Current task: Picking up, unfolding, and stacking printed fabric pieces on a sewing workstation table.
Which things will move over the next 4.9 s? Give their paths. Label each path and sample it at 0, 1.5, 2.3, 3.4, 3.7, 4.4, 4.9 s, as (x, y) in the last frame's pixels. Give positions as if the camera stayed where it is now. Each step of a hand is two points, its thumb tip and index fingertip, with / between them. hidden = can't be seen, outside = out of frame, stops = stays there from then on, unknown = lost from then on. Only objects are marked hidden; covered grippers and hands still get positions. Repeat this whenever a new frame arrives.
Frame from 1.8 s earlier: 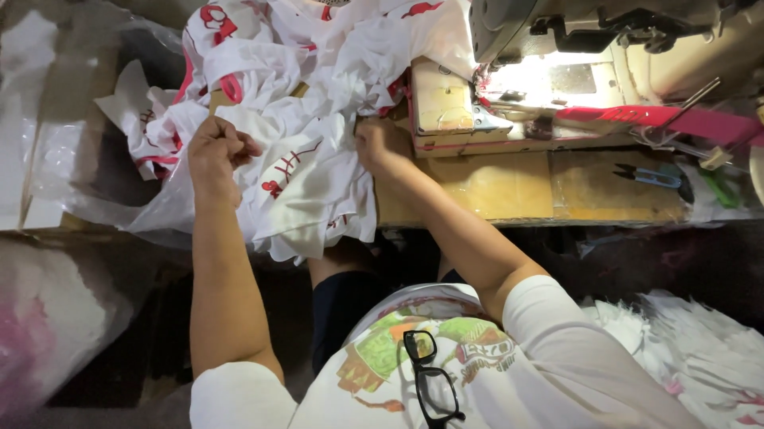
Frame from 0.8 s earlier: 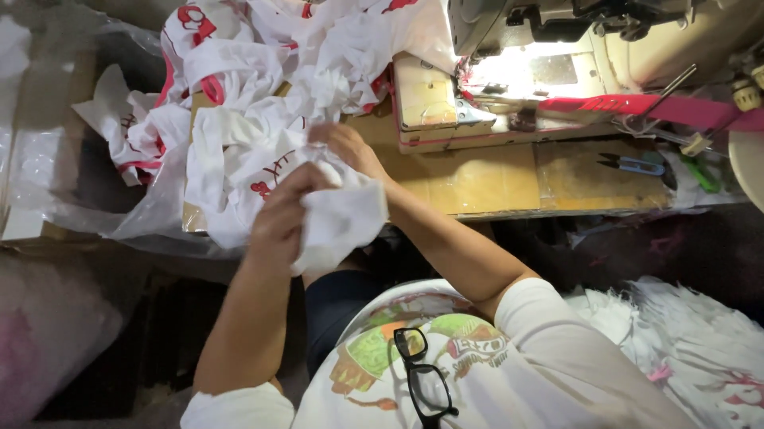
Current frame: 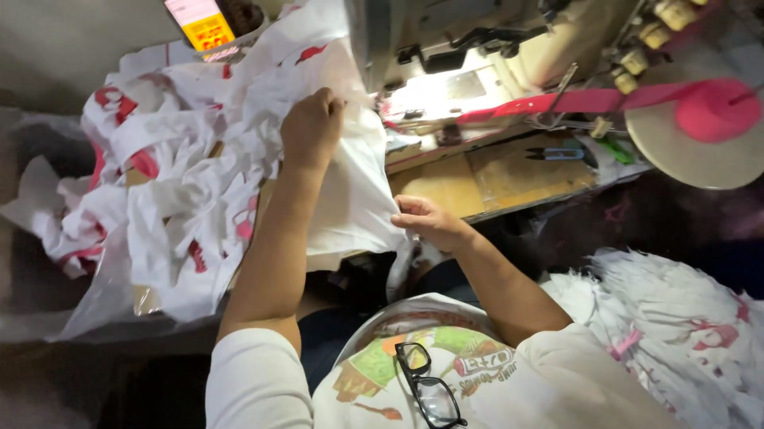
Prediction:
white Hello Kitty fabric piece: (349, 191) (364, 149) (361, 160) (380, 189) (397, 203) (367, 186) (373, 162)
left hand: (338, 101)/(332, 114) (322, 188)/(321, 159) (381, 204)/(384, 171) (373, 240)/(379, 235) (386, 241)/(392, 240) (348, 157)/(366, 160) (363, 152)/(370, 134)
right hand: (389, 219)/(391, 219) (413, 185)/(414, 195) (407, 179)/(409, 186) (417, 219)/(411, 206) (485, 161)/(477, 160) (402, 164)/(404, 174) (402, 172)/(402, 176)

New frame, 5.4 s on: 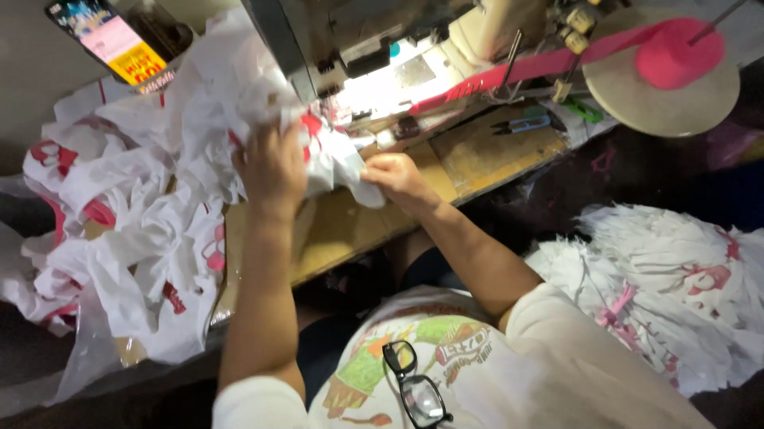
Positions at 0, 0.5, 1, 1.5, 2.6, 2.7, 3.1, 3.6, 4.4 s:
white Hello Kitty fabric piece: (313, 153) (280, 134) (251, 84) (336, 220) (304, 233) (305, 226) (321, 224) (327, 214) (311, 198)
left hand: (296, 134)/(300, 120) (305, 134)/(311, 114) (258, 97)/(257, 92) (326, 221)/(318, 183) (306, 178)/(305, 146) (330, 174)/(339, 153) (328, 180)/(327, 155) (333, 158)/(327, 128) (368, 226)/(371, 207)
right hand: (358, 172)/(361, 176) (361, 168)/(351, 141) (350, 160)/(340, 147) (360, 243)/(356, 236) (322, 231)/(324, 228) (344, 213)/(345, 211) (379, 198)/(376, 206) (398, 183)/(399, 178) (381, 194)/(393, 204)

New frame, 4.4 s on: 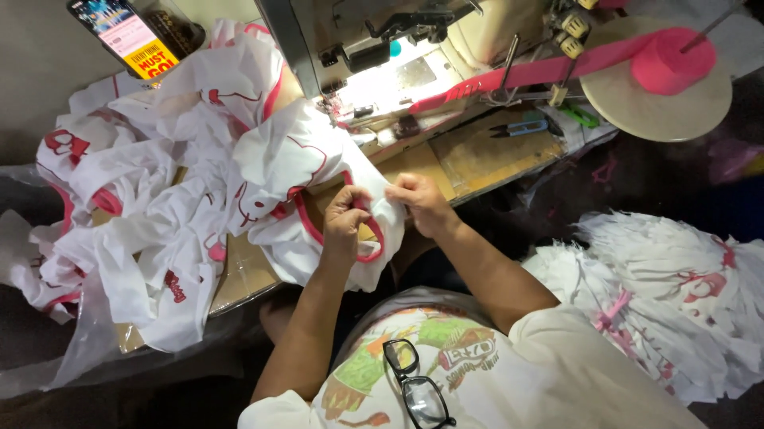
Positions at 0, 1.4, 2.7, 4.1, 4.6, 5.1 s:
white Hello Kitty fabric piece: (313, 191) (308, 181) (304, 170) (264, 143) (266, 139) (266, 155)
left hand: (368, 219)/(371, 201) (339, 255)/(326, 243) (293, 188)/(312, 177) (297, 97)/(295, 83) (295, 93)/(299, 80) (303, 108)/(293, 85)
right hand: (382, 189)/(393, 200) (374, 214)/(377, 211) (373, 186)/(363, 174) unknown

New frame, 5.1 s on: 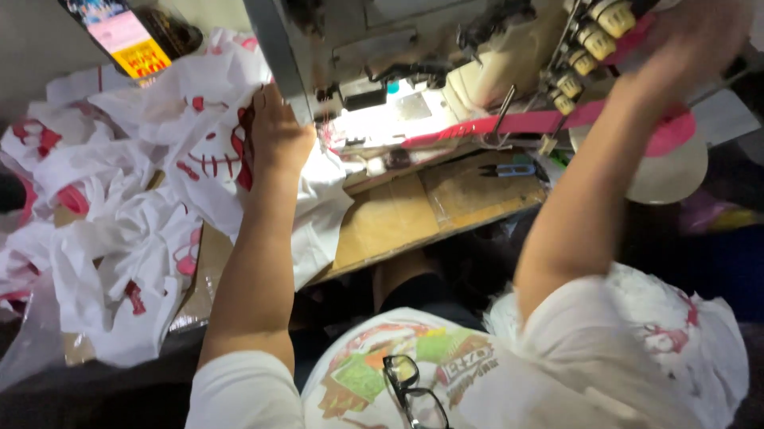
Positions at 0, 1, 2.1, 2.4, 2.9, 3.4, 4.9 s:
right hand: (685, 45)/(710, 28) (347, 216)/(345, 223) (356, 214)/(353, 218) (357, 213)/(354, 217) (359, 209)/(358, 214) (358, 204)/(355, 193) (360, 208)/(350, 197)

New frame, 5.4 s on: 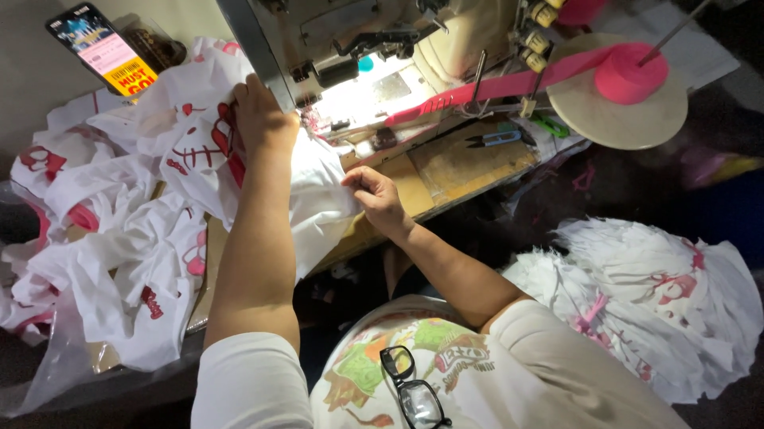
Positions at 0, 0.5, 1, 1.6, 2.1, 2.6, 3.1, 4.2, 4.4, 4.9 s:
white Hello Kitty fabric piece: (257, 164) (258, 162) (260, 165) (260, 160) (261, 171) (236, 135) (201, 111) stops
white Hello Kitty fabric piece: (141, 280) (141, 280) (141, 280) (141, 280) (141, 280) (141, 280) (151, 273) (228, 427) (196, 287) (218, 272)
left hand: (278, 126)/(266, 97) (285, 122)/(266, 93) (289, 118)/(266, 92) (280, 125)/(266, 102) (298, 151)/(298, 129) (253, 104)/(246, 81) (269, 177)/(264, 170) outside/(107, 424) outside (207, 283)/(208, 262)
right hand: (359, 197)/(344, 187) (359, 197)/(346, 189) (360, 195)/(348, 187) (358, 193)/(346, 185) (344, 175)/(331, 164) (337, 170)/(323, 152) (357, 216)/(340, 208) (281, 345)/(279, 340) (312, 271)/(303, 265) (319, 292)/(319, 293)

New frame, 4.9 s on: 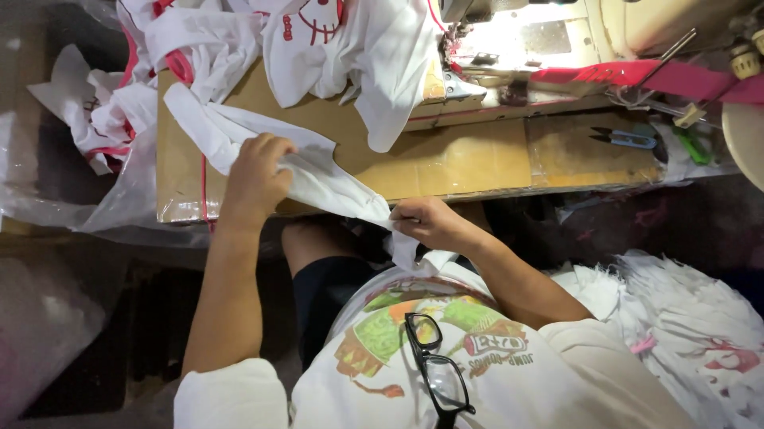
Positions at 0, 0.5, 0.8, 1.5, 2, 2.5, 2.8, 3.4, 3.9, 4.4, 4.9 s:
white Hello Kitty fabric piece: (298, 167) (291, 155) (290, 155) (345, 115) (394, 143) (392, 142) (389, 141) (401, 124) (425, 90) (432, 101) (442, 152)
left hand: (283, 174)/(291, 154) (253, 180)/(260, 176) (270, 185)/(274, 172) (425, 57)/(433, 44) (437, 103)/(457, 93) (414, 84)/(425, 81) (427, 94)/(443, 76) (435, 82)/(435, 82) (373, 74)/(361, 52) (426, 150)/(433, 128) (416, 203)/(423, 199)
right hand: (394, 225)/(393, 226) (400, 207)/(400, 207) (403, 207)/(400, 206) (428, 188)/(417, 177) (463, 198)/(454, 197) (465, 175)/(453, 173) (467, 169)/(465, 173) (480, 163)/(477, 170) (465, 160)/(462, 169) (460, 135)/(461, 106) (571, 146)/(563, 146)

